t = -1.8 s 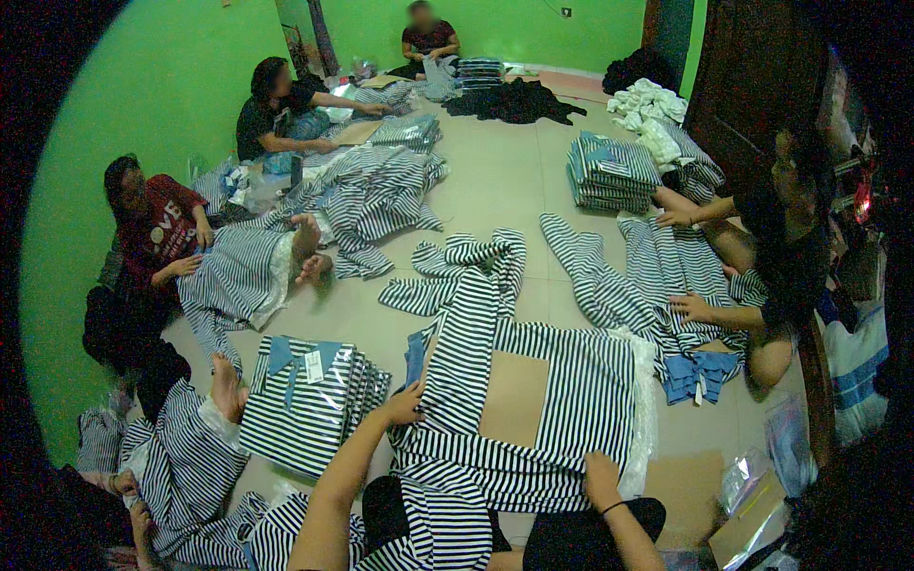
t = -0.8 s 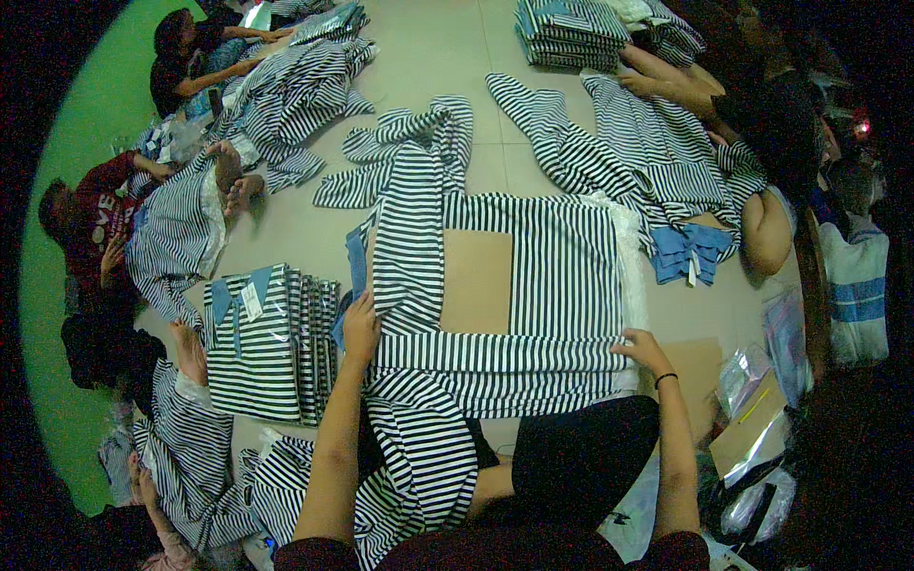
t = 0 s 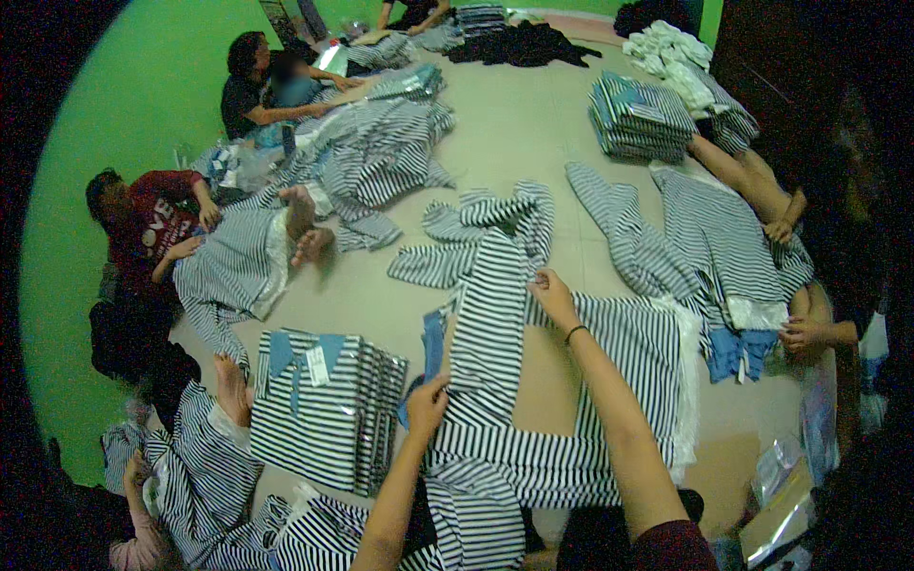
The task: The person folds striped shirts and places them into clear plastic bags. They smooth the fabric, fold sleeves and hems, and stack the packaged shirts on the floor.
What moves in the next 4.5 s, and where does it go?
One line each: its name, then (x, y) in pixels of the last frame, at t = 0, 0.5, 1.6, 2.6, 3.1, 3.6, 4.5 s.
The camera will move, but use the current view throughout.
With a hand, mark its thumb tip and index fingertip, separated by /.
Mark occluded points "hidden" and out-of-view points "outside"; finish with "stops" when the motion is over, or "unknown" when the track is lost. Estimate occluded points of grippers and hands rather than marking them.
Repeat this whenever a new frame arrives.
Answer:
left hand: (443, 393)/(447, 378) (442, 392)/(447, 380) (439, 403)/(445, 394) (484, 417)/(479, 389) (497, 453)/(492, 424) (531, 526)/(525, 516) (566, 560)/(571, 530)
right hand: (527, 285)/(539, 273) (536, 252)/(538, 243) (644, 420)/(655, 411) (604, 429)/(624, 393) (666, 470)/(693, 443) (677, 476)/(685, 472) (683, 473)/(688, 471)

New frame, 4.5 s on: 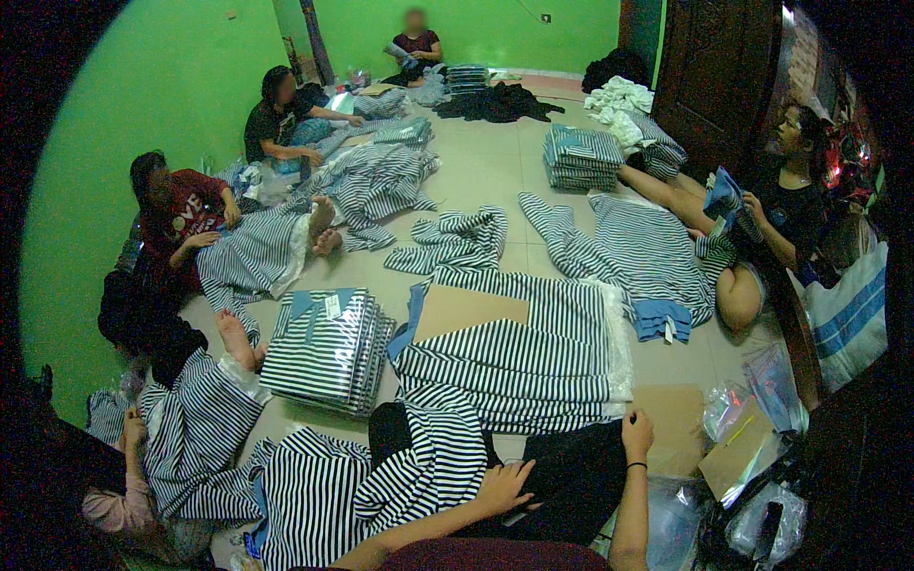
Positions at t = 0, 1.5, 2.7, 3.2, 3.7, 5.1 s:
striped shirt with blue collar and lace hem: (511, 357) (508, 349) (500, 342) (504, 337) (517, 339) (520, 337)
left hand: (530, 494)/(530, 461) (482, 358)/(477, 339) (475, 335)/(469, 313) (465, 330)/(460, 308) (423, 310)/(431, 292) (417, 324)/(424, 328)
right hand: (628, 415)/(633, 416) (534, 335)/(537, 335) (454, 264)/(459, 261) (497, 396)/(488, 396) (585, 301)/(578, 293) (593, 304)/(597, 295)

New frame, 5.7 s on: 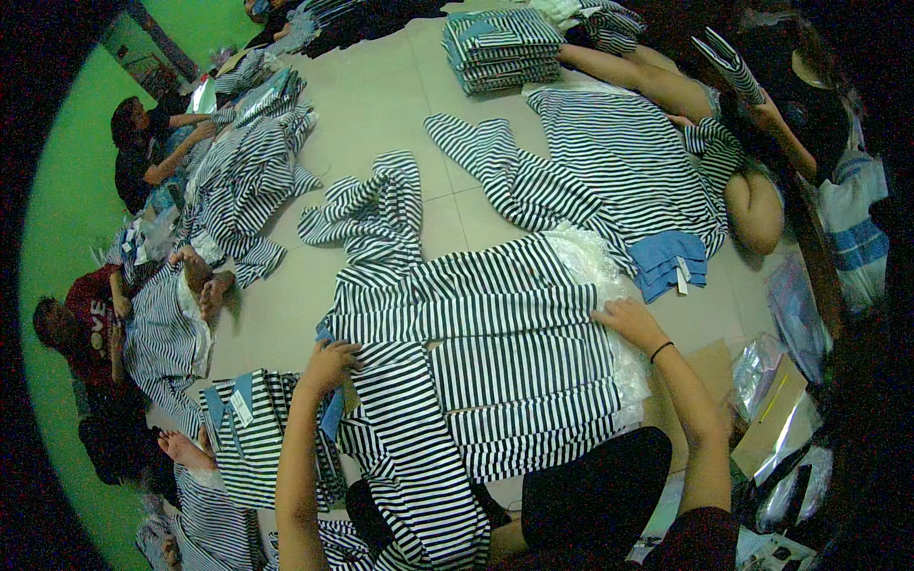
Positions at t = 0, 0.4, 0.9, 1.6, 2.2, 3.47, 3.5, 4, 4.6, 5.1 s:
striped shirt with blue collar and lace hem: (486, 354) (481, 359) (478, 360) (458, 392) (464, 420) (471, 401) (475, 398) (480, 395) (476, 406) (476, 403)
small black thread snips: hidden hidden hidden hidden outside outside outside (652, 559) (664, 545) (626, 561)
left hand: (348, 367)/(357, 364) (425, 362)/(426, 338) (389, 364)/(377, 339) (448, 550)/(449, 539) (457, 560)/(460, 554) (502, 538)/(511, 528) (504, 536)/(513, 526) (492, 537)/(498, 528) (493, 549)/(503, 540) (493, 548)/(503, 537)
right hand: (612, 323)/(599, 315) (576, 285)/(586, 277) (583, 292)/(596, 283) (468, 560)/(467, 536) (494, 545)/(484, 533) (515, 527)/(518, 516) (516, 526)/(519, 515) (644, 525)/(649, 517) (668, 530)/(676, 526) (623, 551)/(631, 541)

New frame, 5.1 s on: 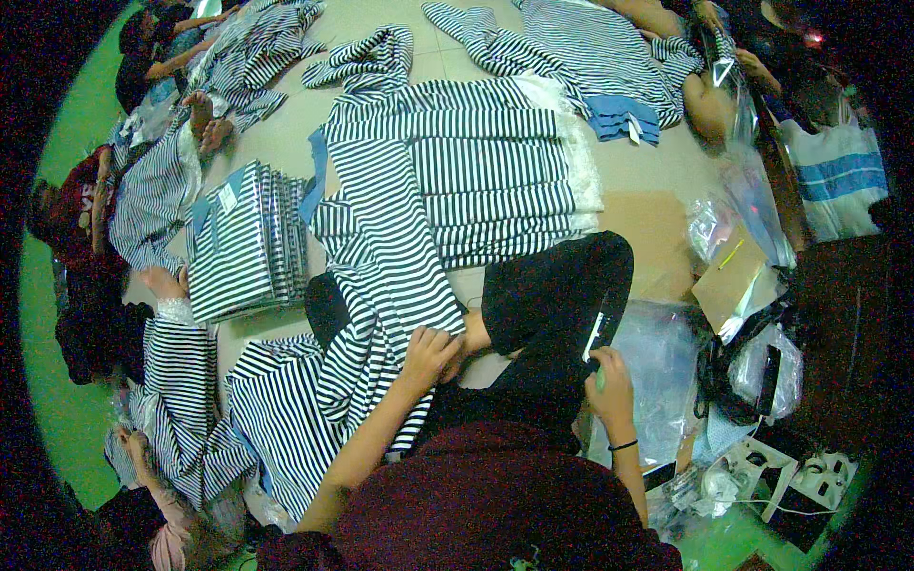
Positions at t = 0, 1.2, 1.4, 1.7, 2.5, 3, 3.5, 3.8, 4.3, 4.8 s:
small black thread snips: (596, 357) (477, 335) (473, 333) (472, 333) (522, 345) (632, 355) (618, 373) (606, 386) (606, 386) hidden
left hand: (452, 351)/(462, 336) (457, 352)/(459, 343) (457, 351)/(457, 346) (457, 355)/(460, 345) (499, 347)/(508, 351) (445, 334)/(445, 313) (418, 336)/(418, 326) (427, 335)/(421, 328) (423, 325)/(430, 305) (409, 288)/(408, 262)
right hand: (590, 368)/(597, 355) (491, 340)/(497, 325) (482, 339)/(480, 321) (478, 341)/(477, 321) (506, 353)/(511, 338) (621, 356)/(631, 360) (594, 327)/(603, 312) (451, 330)/(443, 306) (463, 320)/(455, 306) (444, 265)/(442, 251)

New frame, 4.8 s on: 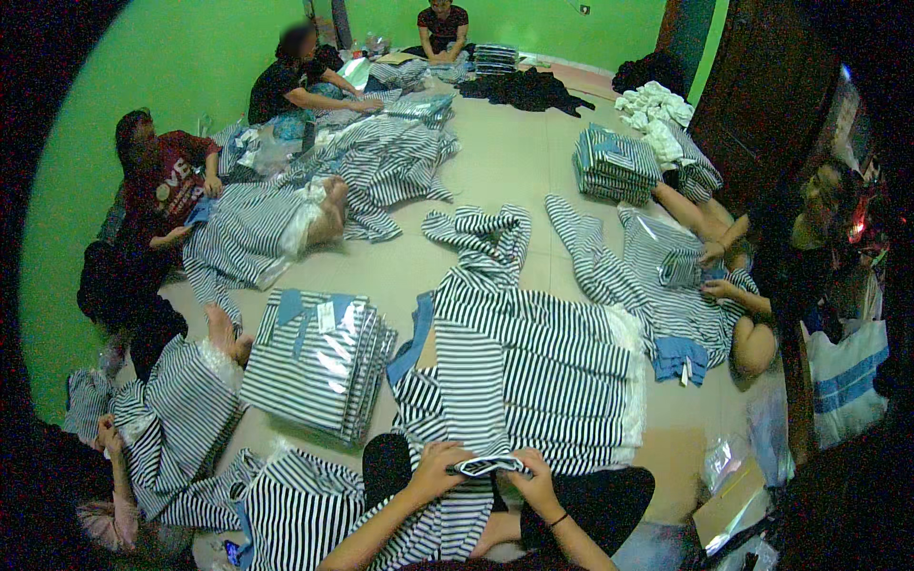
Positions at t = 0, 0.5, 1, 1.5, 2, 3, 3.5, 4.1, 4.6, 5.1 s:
striped shirt with blue collar and lace hem: (521, 378) (514, 379) (513, 375) (518, 379) (513, 387) (483, 376) (467, 369) (482, 371) (484, 380) (527, 385)
left hand: (467, 476)/(474, 455) (464, 303)/(456, 302) (460, 309)/(451, 292) (497, 417)/(505, 402) (599, 451)/(602, 446) (434, 410)/(429, 408) (426, 411)/(421, 413) (484, 321)/(479, 310) (472, 321)/(464, 311) (499, 364)/(492, 350)
right hand: (506, 470)/(509, 458) (490, 295)/(500, 301) (467, 320)/(467, 313) (519, 320)/(517, 312) (620, 362)/(626, 355) (464, 312)/(469, 311) (472, 428)/(452, 436) (447, 419)/(432, 422) (459, 420)/(464, 425) (531, 415)/(538, 403)

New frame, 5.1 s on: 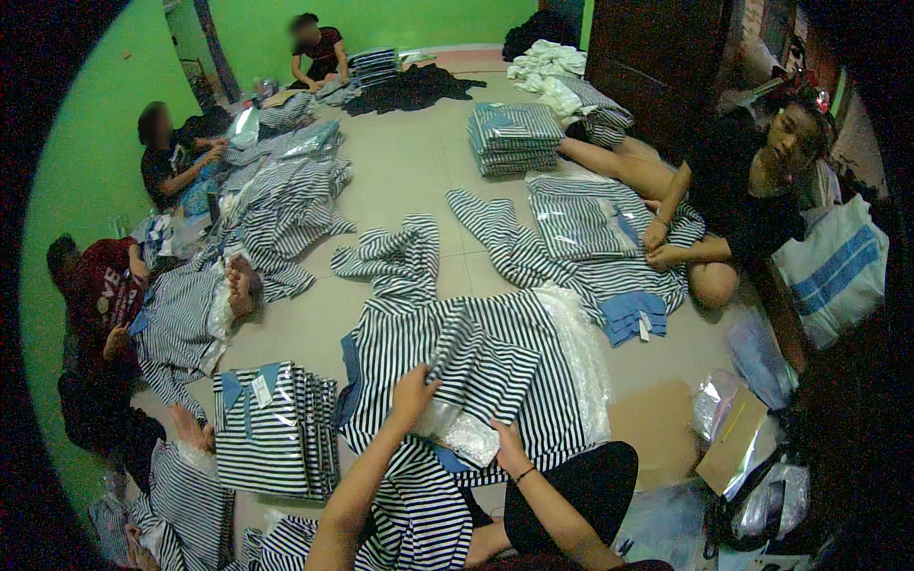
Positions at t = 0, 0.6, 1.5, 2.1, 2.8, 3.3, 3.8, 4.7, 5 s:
striped shirt with blue collar and lace hem: (478, 393) (485, 400) (516, 429) (511, 476) (537, 473) (583, 458) (560, 476) (543, 475) (552, 469)
left hand: (438, 383)/(428, 371) (498, 441)/(489, 437) (472, 527)/(490, 513) (525, 546)/(542, 536) (527, 534)/(464, 483) (494, 552)/(506, 537) (519, 559)/(511, 516) (528, 554)/(498, 503) (536, 558)/(504, 499)
right hand: (491, 422)/(497, 406) (494, 428)/(492, 421) (526, 456)/(516, 442) (539, 515)/(532, 479) (536, 524)/(536, 486) (589, 486)/(575, 471) (572, 507)/(562, 491) (540, 544)/(540, 496) (543, 545)/(544, 489)

